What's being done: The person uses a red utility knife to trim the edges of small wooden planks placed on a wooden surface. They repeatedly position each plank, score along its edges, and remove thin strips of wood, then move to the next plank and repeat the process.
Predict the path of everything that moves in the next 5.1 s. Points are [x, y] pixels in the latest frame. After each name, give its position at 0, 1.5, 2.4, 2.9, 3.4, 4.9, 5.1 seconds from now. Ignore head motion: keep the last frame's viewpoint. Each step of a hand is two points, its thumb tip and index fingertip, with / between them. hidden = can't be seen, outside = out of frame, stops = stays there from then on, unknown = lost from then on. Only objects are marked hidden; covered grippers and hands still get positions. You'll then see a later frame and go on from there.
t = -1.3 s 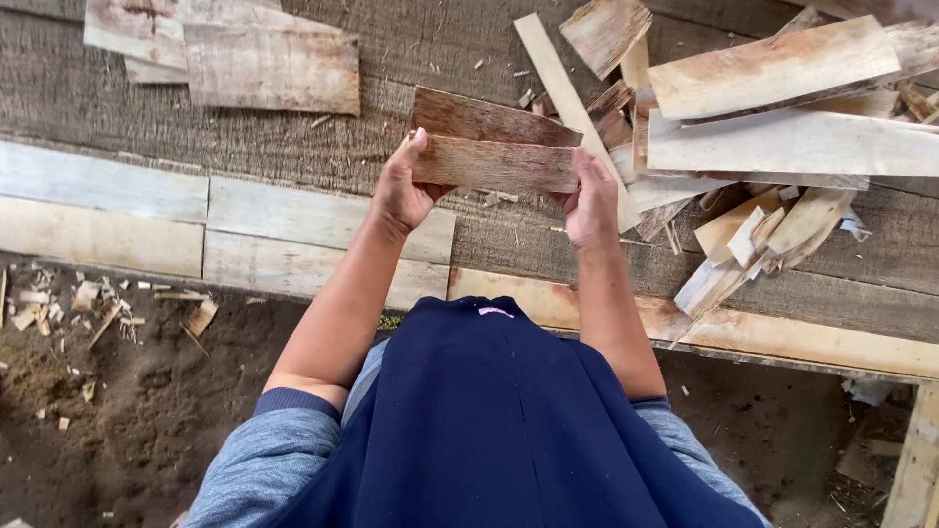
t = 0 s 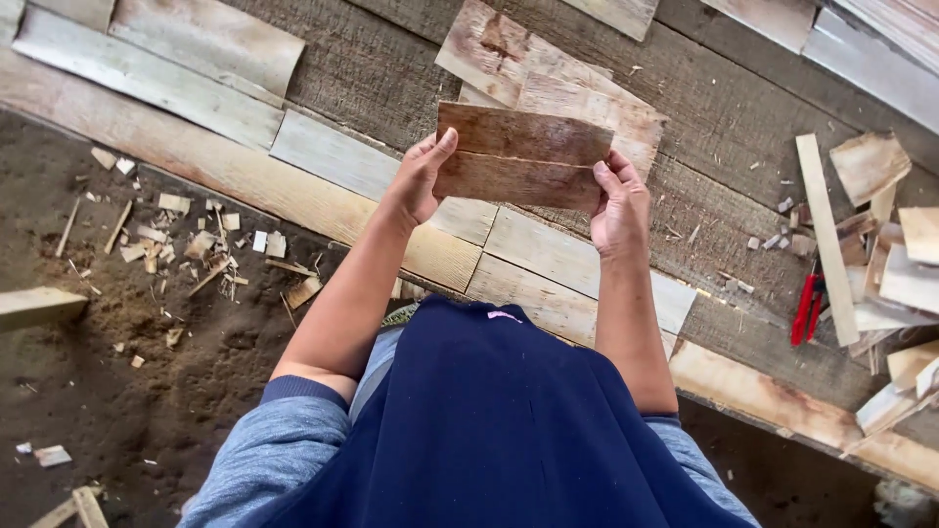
reddish-brown narrow wooden plank: [525, 135] outside outside outside outside outside outside
pinkish-brown narrow wooden plank: [519, 182] [371, 29] outside outside outside outside outside
left hand: [451, 129]/[462, 129] outside [357, 7]/outside outside outside [623, 249]/[657, 231] [706, 306]/[742, 292]
right hand: [597, 164]/[604, 148] [447, 19]/[452, 20] outside outside outside [654, 231]/[654, 226] [734, 289]/[754, 279]

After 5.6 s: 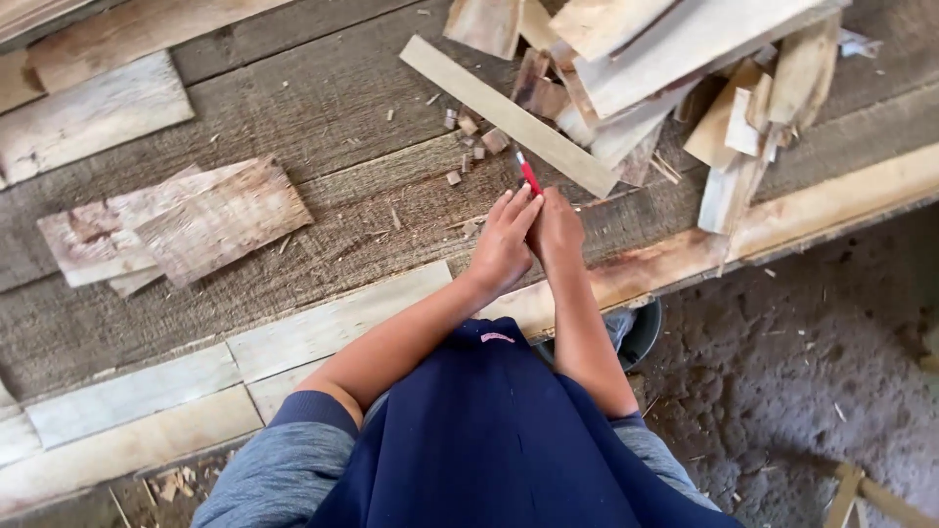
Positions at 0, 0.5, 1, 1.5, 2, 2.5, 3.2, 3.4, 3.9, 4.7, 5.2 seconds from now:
red utility knife: [534, 188] [336, 184] [18, 287] outside outside outside [4, 252] [38, 289] outside outside outside
left hand: [516, 240]/[540, 197] [360, 249]/[353, 207] [11, 339]/outside [23, 307]/outside [30, 285]/outside [24, 281]/outside [1, 287]/outside [24, 295]/outside [38, 302]/outside [25, 298]/outside [43, 298]/outside
right hand: [526, 206]/[541, 207] [334, 201]/[350, 189] [27, 294]/[58, 279] [21, 242]/[6, 234] [21, 240]/outside outside [47, 267]/[38, 258] [80, 310]/[74, 290] outside outside outside

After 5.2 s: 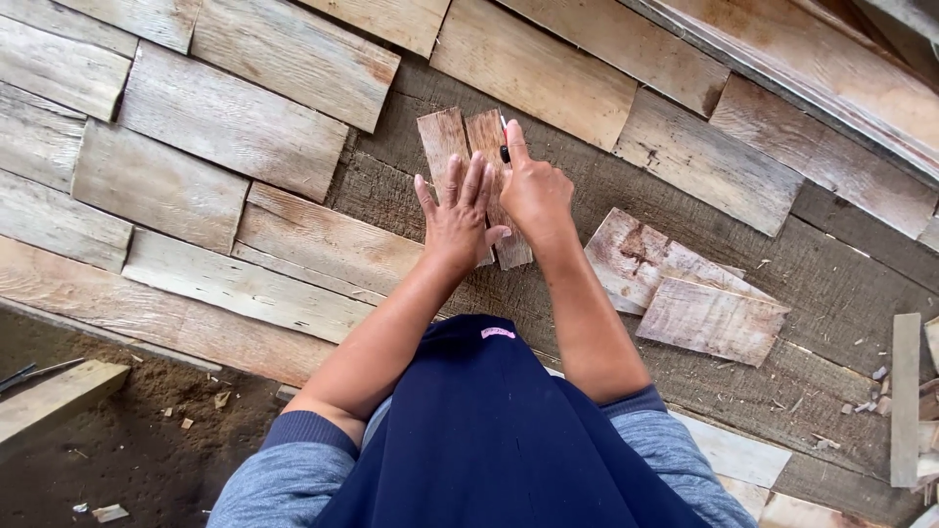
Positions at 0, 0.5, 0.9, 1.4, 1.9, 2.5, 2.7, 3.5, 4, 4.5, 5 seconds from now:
red utility knife: [508, 154] [507, 165] [515, 193] [524, 212] [535, 243] [551, 255] [555, 266] [573, 340] [552, 237] [623, 272] [557, 299]
thin wood strip: hidden hidden hidden hidden hidden hidden hidden hidden [510, 156] [588, 194] [586, 207]
left hand: [505, 227]/[487, 169] [506, 228]/[487, 169] [507, 229]/[487, 168] [508, 229]/[488, 167] [506, 229]/[488, 166] [485, 225]/[511, 176] [488, 228]/[509, 178] [510, 226]/[518, 168] [508, 231]/[498, 163] stops
right hand: [514, 176]/[517, 126] [511, 191]/[518, 141] [517, 211]/[525, 162] [520, 227]/[528, 177] [526, 253]/[531, 203] [532, 254]/[537, 206] [533, 271]/[537, 223] [554, 341]/[548, 296] [520, 237]/[535, 235] [597, 249]/[609, 244] [547, 294]/[544, 262]

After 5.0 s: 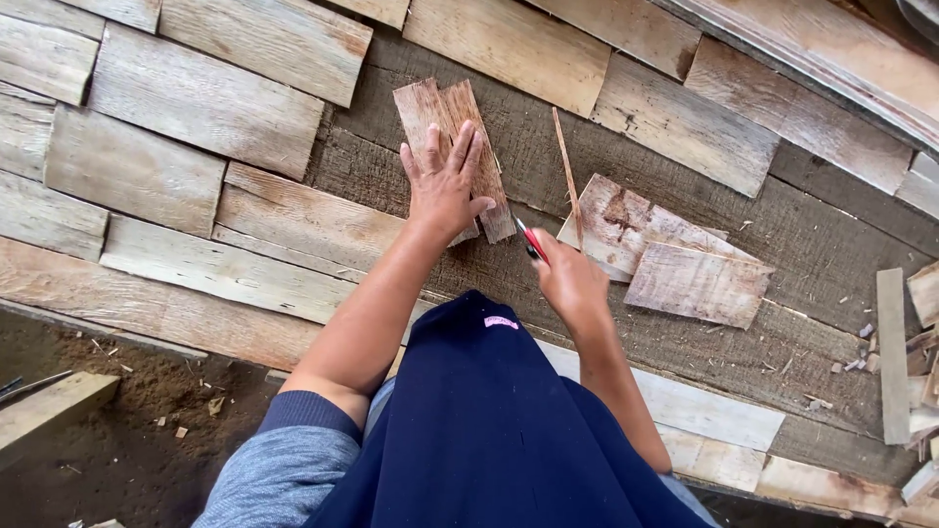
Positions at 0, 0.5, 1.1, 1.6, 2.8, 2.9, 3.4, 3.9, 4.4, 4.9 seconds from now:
reddish-brown narrow wooden plank: [478, 161] [480, 162] [455, 128] [455, 129] [452, 94] [449, 93] [447, 92] [447, 92] [444, 91] [454, 87]
pinkish-brown narrow wooden plank: [436, 161] [438, 167] [444, 176] [452, 176] [452, 171] [451, 171] [450, 166] [442, 149] [448, 149] [439, 132]
red utility knife: [537, 249] [552, 288] [552, 288] [553, 272] [503, 127] [499, 124] [486, 188] [486, 137] [506, 115] [510, 101]
left hand: [490, 205]/[476, 138] [439, 143]/[432, 93] [442, 201]/[451, 123] [462, 213]/[450, 134] [462, 142]/[427, 101] [458, 142]/[426, 99] [446, 153]/[424, 106] [466, 199]/[463, 132] [455, 184]/[465, 131] [451, 170]/[455, 111]
right hand: [535, 266]/[530, 235] [493, 243]/[505, 206] [487, 206]/[500, 188] [548, 280]/[560, 260] [503, 148]/[512, 130] [500, 145]/[510, 125] [481, 222]/[500, 187] [491, 167]/[492, 121] [498, 144]/[510, 119] [511, 143]/[523, 112]

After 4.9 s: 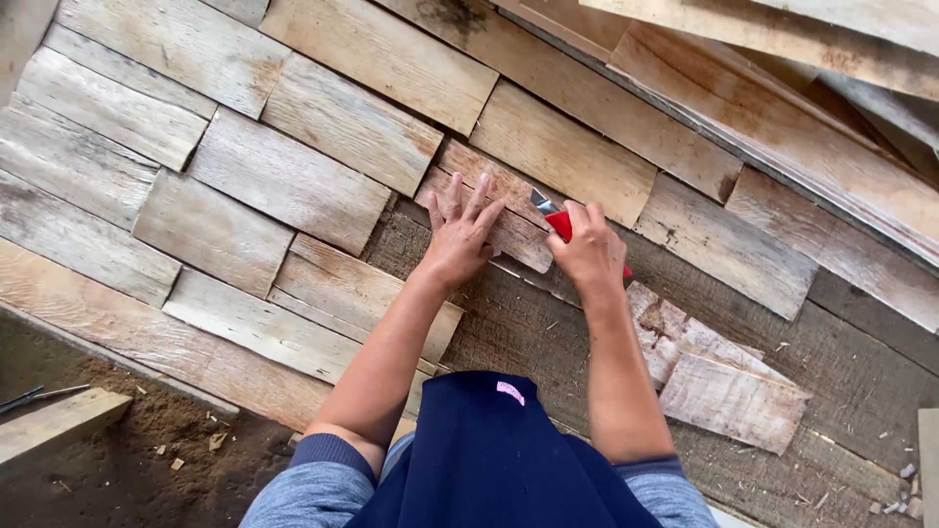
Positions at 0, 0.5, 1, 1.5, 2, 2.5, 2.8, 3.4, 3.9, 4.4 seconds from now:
red utility knife: [568, 229] [585, 268] [573, 272] [574, 270] [571, 298] [573, 307] [577, 296] [565, 279] [564, 271] [566, 268]
left hand: [492, 256]/[503, 204] [518, 248]/[506, 196] [518, 240]/[507, 192] [518, 241]/[507, 192] [523, 261]/[510, 198] [510, 224]/[494, 177] [464, 198]/[434, 161] [507, 245]/[490, 186] stops
right hand: [551, 238]/[565, 211] [571, 275]/[583, 272] [555, 273]/[572, 265] [556, 268]/[572, 261] [554, 296]/[567, 289] [550, 307]/[567, 300] [558, 293]/[575, 283] [549, 282]/[566, 271] [549, 270]/[566, 262] [551, 272]/[567, 262]

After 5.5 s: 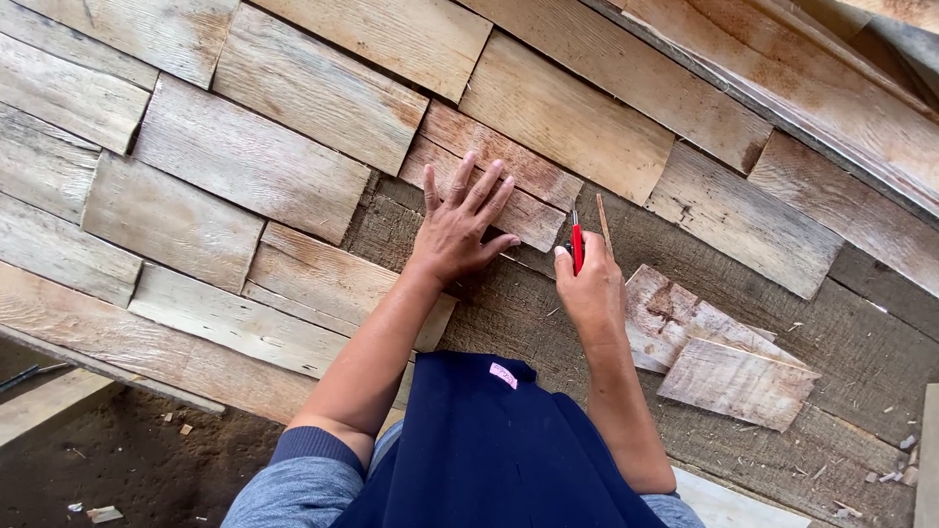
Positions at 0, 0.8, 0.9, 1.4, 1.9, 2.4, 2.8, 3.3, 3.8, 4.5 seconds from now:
red utility knife: [578, 255] [565, 241] [563, 241] [564, 241] [566, 241] [551, 247] [547, 246] [564, 249] [581, 247] [581, 244]
right hand: [558, 256]/[577, 242] [537, 247]/[574, 200] [537, 247]/[573, 200] [539, 248]/[572, 201] [543, 248]/[572, 201] [537, 258]/[543, 224] [536, 260]/[546, 223] [548, 254]/[563, 218] [564, 252]/[585, 221] [565, 249]/[586, 218]

